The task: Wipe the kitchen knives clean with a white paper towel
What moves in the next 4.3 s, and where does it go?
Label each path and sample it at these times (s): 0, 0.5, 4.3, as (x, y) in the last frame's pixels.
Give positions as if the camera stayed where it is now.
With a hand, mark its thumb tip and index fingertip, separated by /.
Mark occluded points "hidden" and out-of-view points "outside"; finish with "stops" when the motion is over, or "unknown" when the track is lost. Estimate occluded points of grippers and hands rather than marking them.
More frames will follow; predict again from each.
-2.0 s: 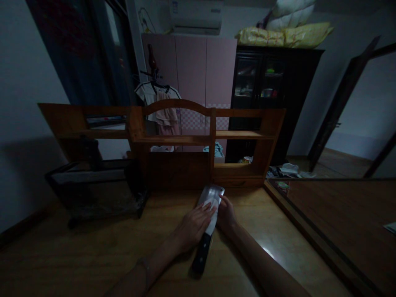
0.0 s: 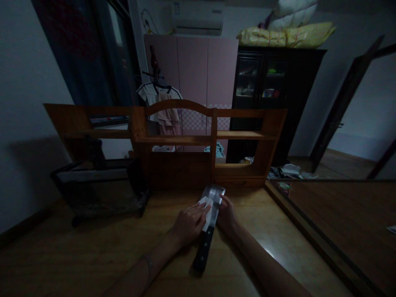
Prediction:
left hand: (205, 216)/(213, 207) (214, 225)/(226, 215) unknown

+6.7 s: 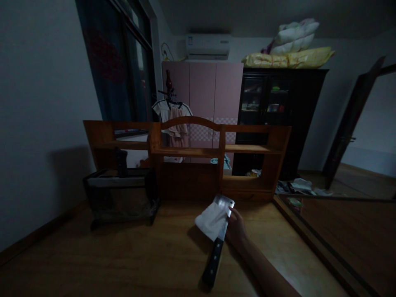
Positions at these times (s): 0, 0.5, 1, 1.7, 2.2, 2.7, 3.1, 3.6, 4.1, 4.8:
steel cleaver with black handle: (220, 231) (220, 230) (220, 231) (213, 229) (214, 234) stops
white paper towel: (211, 220) (211, 220) (215, 221) (211, 214) (205, 213) (212, 218) (208, 213) (208, 216) (213, 222) (209, 213)

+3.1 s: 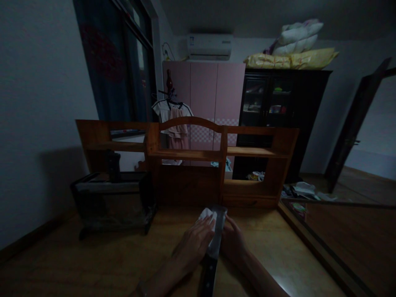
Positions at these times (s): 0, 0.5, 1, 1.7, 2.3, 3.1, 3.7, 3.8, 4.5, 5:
white paper towel: (207, 221) (208, 224) (213, 231) (209, 221) (204, 221) (213, 233) (209, 228) (209, 228) (212, 227) (214, 229)
left hand: (214, 236)/(220, 222) (214, 237)/(221, 223) (221, 251)/(231, 237) (215, 239)/(222, 223) (211, 233)/(217, 219) (216, 243)/(226, 232) (212, 236)/(220, 225) (212, 237)/(221, 226) (218, 243)/(224, 227) (217, 242)/(225, 227)

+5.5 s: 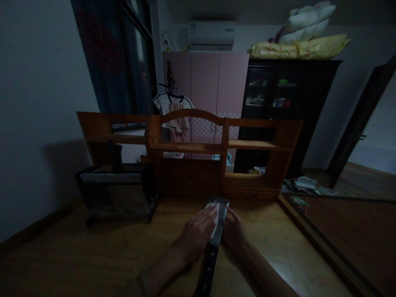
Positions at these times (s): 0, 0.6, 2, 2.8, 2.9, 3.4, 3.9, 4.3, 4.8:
steel cleaver with black handle: (213, 238) (213, 237) (213, 237) (213, 237) (214, 237) (213, 237) (213, 238) (209, 240) (204, 249)
white paper towel: (212, 216) (213, 219) (210, 221) (213, 218) (215, 222) (212, 214) (215, 218) (203, 207) (207, 211)
left hand: (215, 226)/(222, 213) (216, 229)/(225, 218) (213, 226)/(223, 217) (217, 228)/(225, 215) (221, 233)/(230, 221) (214, 223)/(221, 210) (221, 234)/(228, 218) (205, 212)/(210, 199) (214, 226)/(216, 207)
right hand: (227, 209)/(220, 212) (226, 209)/(220, 214) (226, 209)/(221, 212) (227, 209)/(219, 212) (227, 208)/(220, 212) (226, 208)/(219, 211) (228, 208)/(219, 210) (224, 210)/(213, 213) (218, 214)/(208, 221)

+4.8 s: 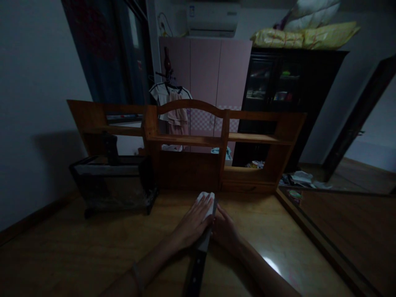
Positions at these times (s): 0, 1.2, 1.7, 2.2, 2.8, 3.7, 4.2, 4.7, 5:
steel cleaver with black handle: (202, 239) (201, 241) (201, 241) (202, 242) (206, 235) (212, 229) (213, 228) stops
white paper towel: (205, 203) (203, 201) (208, 204) (208, 205) (212, 212) (220, 224) (208, 212) (216, 223) (206, 214)
left hand: (212, 218)/(214, 199) (206, 207)/(208, 194) (214, 213)/(217, 198) (213, 214)/(217, 200) (215, 221)/(225, 209) (227, 241)/(235, 224) (218, 222)/(219, 203) (222, 241)/(232, 229) (216, 224)/(223, 214)

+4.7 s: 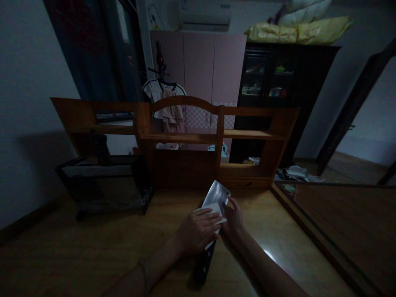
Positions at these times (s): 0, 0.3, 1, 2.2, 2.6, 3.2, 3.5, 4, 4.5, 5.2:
white paper towel: (212, 220) (202, 212) (206, 228) (203, 211) (213, 215) (211, 208) (213, 208) (212, 208) (211, 205) (211, 204)
left hand: (218, 238)/(228, 225) (212, 221)/(219, 210) (202, 210)/(216, 232) (201, 210)/(214, 209) (217, 228)/(229, 217) (215, 224)/(219, 205) (214, 222)/(221, 207) (213, 219)/(218, 202) stops

